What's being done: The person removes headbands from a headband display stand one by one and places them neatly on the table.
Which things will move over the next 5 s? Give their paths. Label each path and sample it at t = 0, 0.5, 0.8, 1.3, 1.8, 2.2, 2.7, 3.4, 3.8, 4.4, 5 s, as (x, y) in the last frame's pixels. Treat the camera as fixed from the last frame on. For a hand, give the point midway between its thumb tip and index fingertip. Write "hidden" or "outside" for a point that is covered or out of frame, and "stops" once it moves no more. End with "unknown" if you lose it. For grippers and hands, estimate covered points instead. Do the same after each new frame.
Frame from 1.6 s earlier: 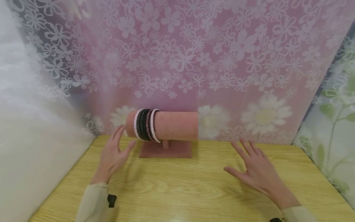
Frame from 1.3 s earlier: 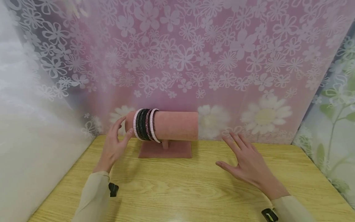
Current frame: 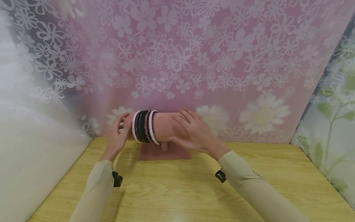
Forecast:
pale pink headband with black teeth: (151, 126) (151, 126) (151, 126) (151, 126) (152, 126) (153, 127) (156, 127) (160, 127) (162, 127) (167, 127) (170, 127)
right hand: (176, 128) (164, 121) (157, 118) (154, 119) (155, 120) (157, 121) (159, 122) (163, 122) (165, 122) (170, 122) (173, 123)

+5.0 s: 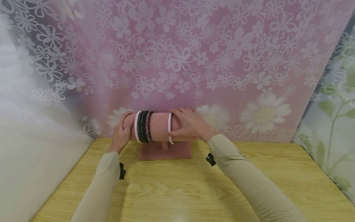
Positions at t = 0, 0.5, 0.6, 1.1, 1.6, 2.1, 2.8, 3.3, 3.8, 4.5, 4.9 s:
pale pink headband with black teeth: (170, 127) (170, 127) (170, 127) (173, 127) (176, 127) (179, 127) (183, 126) (186, 127) (188, 126) (192, 126) (194, 126)
right hand: (173, 123) (173, 123) (174, 122) (177, 122) (179, 122) (182, 122) (186, 122) (188, 123) (190, 122) (193, 122) (195, 122)

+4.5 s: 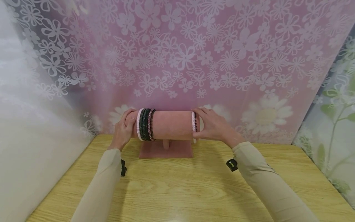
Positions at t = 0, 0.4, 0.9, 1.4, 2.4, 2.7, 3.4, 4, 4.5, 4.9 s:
pale pink headband with black teeth: (194, 125) (196, 125) (196, 124) (197, 123) (207, 118) (213, 119) (224, 117) (230, 117) (237, 115) (244, 120)
right hand: (196, 121) (197, 122) (199, 123) (201, 125) (212, 126) (218, 128) (230, 128) (237, 128) (245, 129) (251, 133)

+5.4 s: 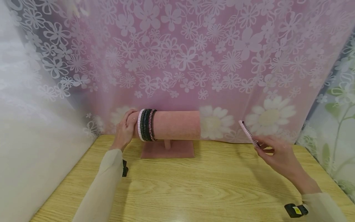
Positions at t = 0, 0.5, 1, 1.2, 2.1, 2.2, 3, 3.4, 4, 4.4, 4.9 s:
pale pink headband with black teeth: (249, 135) (253, 145) (264, 155) (269, 157) (282, 163) (283, 163) (287, 161) stops
right hand: (257, 145) (262, 153) (272, 161) (277, 164) (292, 170) (293, 171) (284, 163) (274, 156) (262, 145) (249, 137) (230, 127)

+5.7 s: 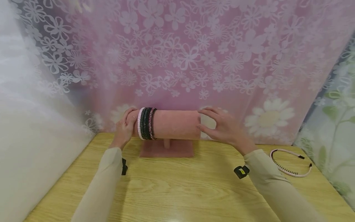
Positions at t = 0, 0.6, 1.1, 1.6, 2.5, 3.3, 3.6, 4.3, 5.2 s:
pink and black patterned headband: (151, 123) (151, 123) (151, 123) (151, 123) (151, 123) (153, 124) (155, 123) (156, 123) (160, 124)
right hand: (202, 120) (180, 119) (169, 118) (162, 116) (156, 118) (158, 116) (160, 115) (159, 117) (164, 116)

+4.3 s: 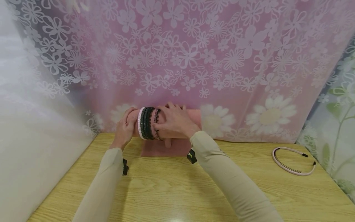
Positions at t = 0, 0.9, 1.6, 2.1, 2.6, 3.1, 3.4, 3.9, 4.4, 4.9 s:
pink and black patterned headband: (156, 123) (161, 123) (168, 123) (171, 124) (174, 123) (179, 124) (181, 124) (182, 124) (186, 124) (190, 124)
right hand: (160, 116) (164, 116) (171, 116) (174, 116) (177, 117) (182, 117) (183, 117) (185, 117) (189, 117) (191, 117)

